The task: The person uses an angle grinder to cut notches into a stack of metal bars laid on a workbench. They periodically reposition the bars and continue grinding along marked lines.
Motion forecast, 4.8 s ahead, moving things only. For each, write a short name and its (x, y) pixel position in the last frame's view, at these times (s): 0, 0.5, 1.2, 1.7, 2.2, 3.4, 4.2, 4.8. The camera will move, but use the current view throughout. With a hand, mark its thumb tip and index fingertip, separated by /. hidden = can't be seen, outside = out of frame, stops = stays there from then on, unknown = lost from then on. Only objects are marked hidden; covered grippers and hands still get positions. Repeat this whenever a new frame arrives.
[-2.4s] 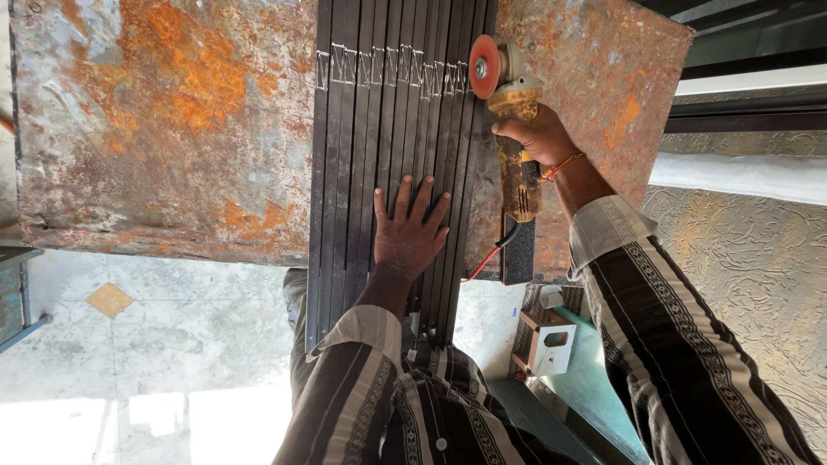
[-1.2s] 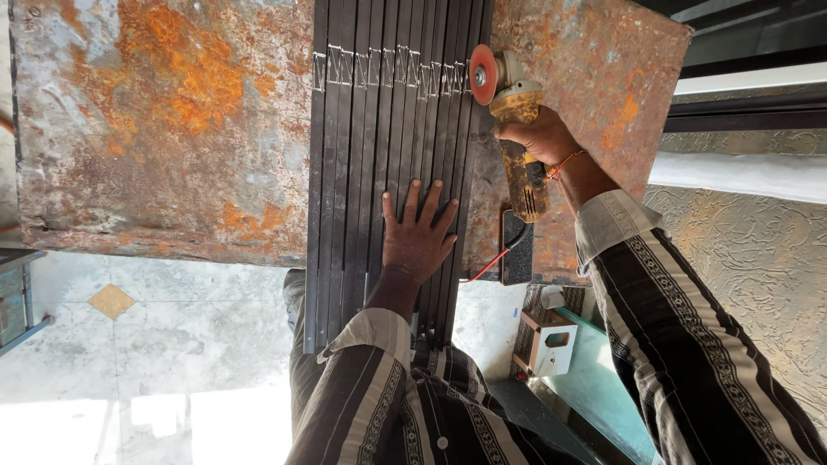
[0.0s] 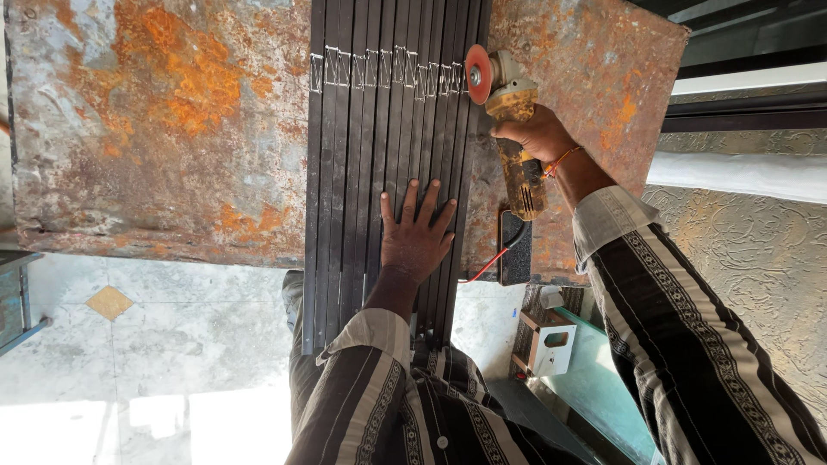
yellow angle grinder with red disc: (514, 130) (524, 132) (522, 141) (526, 132) (523, 141) (519, 135) (533, 125) (536, 181)
left hand: (451, 236)/(453, 201) (452, 237)/(448, 202) (462, 247)/(459, 206) (462, 247)/(460, 206) (463, 247)/(460, 207) (460, 246)/(458, 206) (465, 245)/(464, 205) (536, 279)/(559, 251)
right hand: (494, 133)/(497, 119) (508, 133)/(507, 118) (505, 142)/(507, 131) (509, 131)/(508, 118) (507, 142)/(509, 130) (502, 136)/(504, 125) (521, 127)/(520, 117) (546, 183)/(531, 179)

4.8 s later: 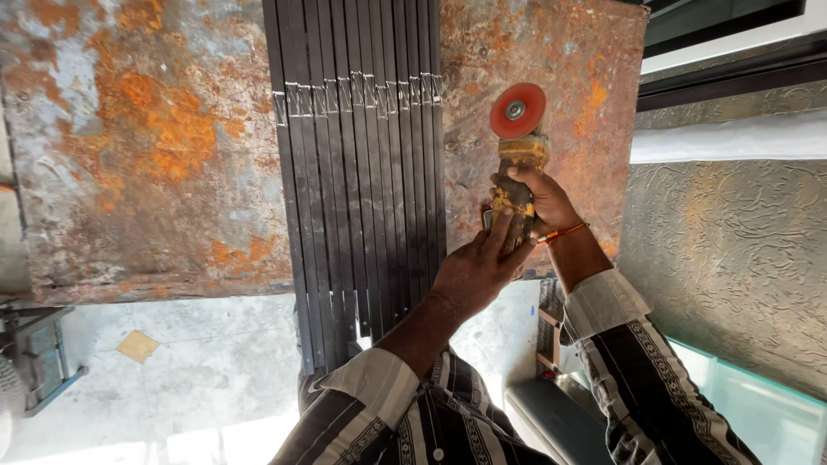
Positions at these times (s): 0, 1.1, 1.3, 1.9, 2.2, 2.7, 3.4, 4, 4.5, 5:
yellow angle grinder with red disc: (518, 171) (584, 204) (562, 195) (555, 194) stops
bundle of dark marked metal bars: (360, 129) (360, 129) (360, 129) (370, 110) (322, 87) (186, 55) (250, 5) (284, 25) (264, 46) (264, 52)
left hand: (518, 264)/(532, 232) (309, 233)/(281, 225) (300, 228)/(287, 224) (323, 254)/(287, 234) (305, 245)/(268, 231) (296, 228)/(265, 229) (398, 150)/(389, 151) (437, 148)/(436, 152) (67, 150)/(27, 180) (105, 140)/(58, 164)
right hand: (514, 169)/(501, 168) (569, 223)/(583, 211) (547, 218)/(560, 205) (426, 202)/(447, 182) (376, 165)/(408, 135) (285, 105)/(306, 34) outside outside (383, 148)/(387, 97) (413, 161)/(411, 115)

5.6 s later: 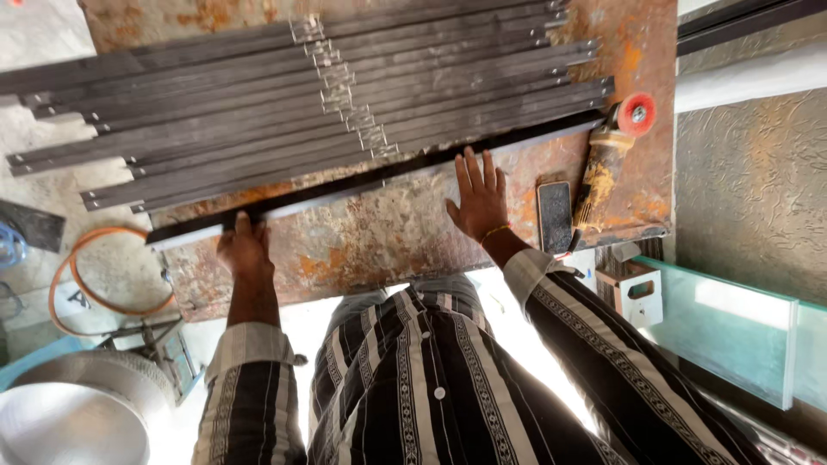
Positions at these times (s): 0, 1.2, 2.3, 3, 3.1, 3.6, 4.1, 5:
yellow angle grinder with red disc: (606, 158) (632, 170) (637, 162) stops
long dark metal bar: (381, 178) (382, 182) (397, 204) stops
long dark metal bar: (377, 154) (377, 154) (387, 172) (392, 173) (392, 173) (397, 184) (398, 198) (396, 195)
long dark metal bar: hidden hidden (376, 140) (376, 140) (376, 140) (378, 145) (377, 161) (380, 182)
left hand: (241, 213)/(242, 218) (345, 209)/(343, 177) (347, 227)/(346, 204) (338, 191)/(335, 177) (341, 192)/(338, 181) (370, 237)/(355, 184) (361, 241)/(361, 197) (364, 241)/(343, 183)
right hand: (449, 200)/(461, 156) (606, 192)/(657, 170) (440, 183)/(442, 146) (439, 164)/(440, 157) (446, 156)/(453, 156) (433, 159)/(434, 125) (433, 164)/(431, 143) (422, 145)/(417, 134)

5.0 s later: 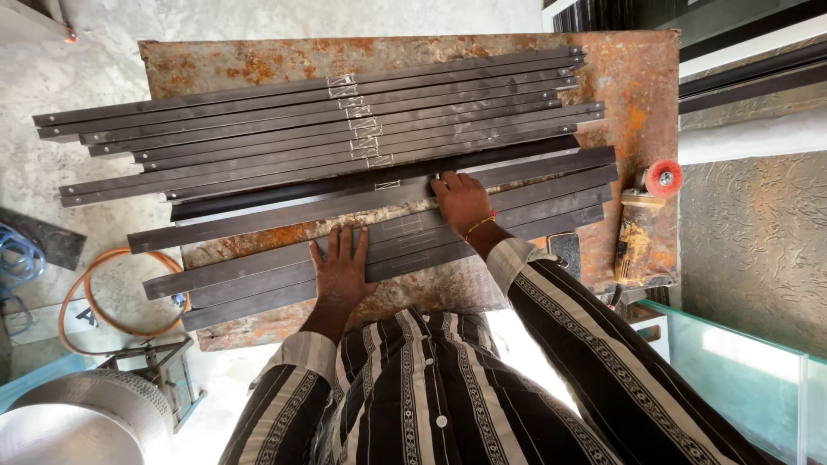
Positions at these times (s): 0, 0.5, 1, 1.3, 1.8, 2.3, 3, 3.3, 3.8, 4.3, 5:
black smartphone: (565, 253) (565, 253) (565, 253) (565, 253) (565, 253) (565, 253) (565, 253) (565, 253) (565, 253) (583, 277) (551, 412)
long dark metal bar: (385, 195) (382, 192) (382, 192) (391, 188) (413, 198) (406, 211) (422, 211) stops
long dark metal bar: (381, 176) (381, 176) (381, 176) (381, 176) (381, 176) (381, 176) (406, 194) (411, 198) (433, 193) stops
left hand: (378, 283)/(361, 226) (381, 284)/(360, 228) (268, 230)/(208, 215) (189, 250)/(152, 220) (186, 260)/(177, 242) (357, 249)/(342, 218) (408, 249)/(376, 211) (407, 231)/(373, 195) (409, 231)/(376, 193) stops
right hand: (439, 194)/(435, 183) (425, 204)/(414, 182) (488, 197)/(488, 170) (497, 195)/(501, 167) (491, 186)/(493, 165) (473, 192)/(474, 184) (460, 192)/(454, 172) (459, 215)/(456, 176) (463, 243)/(481, 206) (558, 316)/(595, 287) (552, 421)/(542, 402)

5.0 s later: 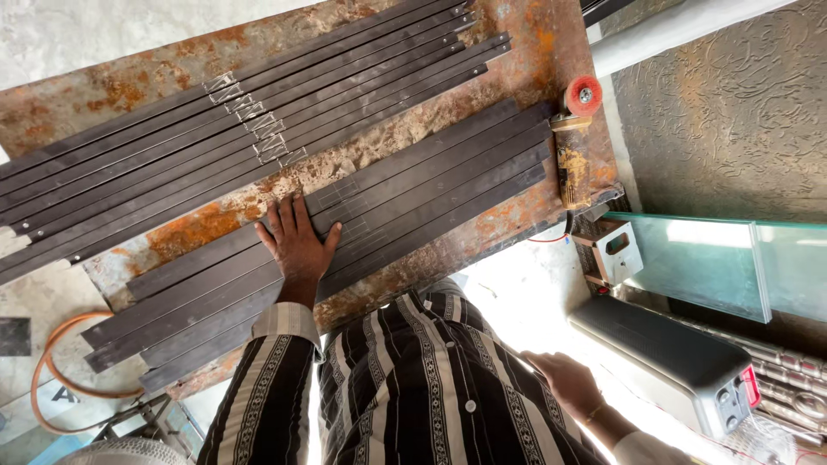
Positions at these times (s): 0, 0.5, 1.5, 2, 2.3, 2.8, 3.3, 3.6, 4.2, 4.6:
black smartphone: (527, 362) (511, 327) (528, 365) (502, 332) hidden hidden hidden hidden hidden hidden
long dark metal bar: (289, 160) (289, 160) (289, 160) (289, 160) (289, 160) (288, 148) (302, 160) (303, 164) (310, 161) (319, 155)
left hand: (340, 225)/(297, 195) (335, 222)/(293, 192) (494, 318)/(491, 316) (465, 306)/(459, 304) (395, 259)/(395, 258) (280, 177)/(259, 139) (295, 196)/(271, 165) (288, 185)/(269, 157) (274, 160)/(266, 163) (301, 165)/(290, 152)
right hand: (536, 365)/(522, 351) (519, 336)/(507, 315) (534, 379)/(515, 348) (503, 329)/(494, 320) (477, 306)/(471, 287) (490, 302)/(481, 298) (486, 309)/(476, 303) (486, 309)/(481, 298) (487, 311)/(483, 301) (491, 317)/(481, 306)

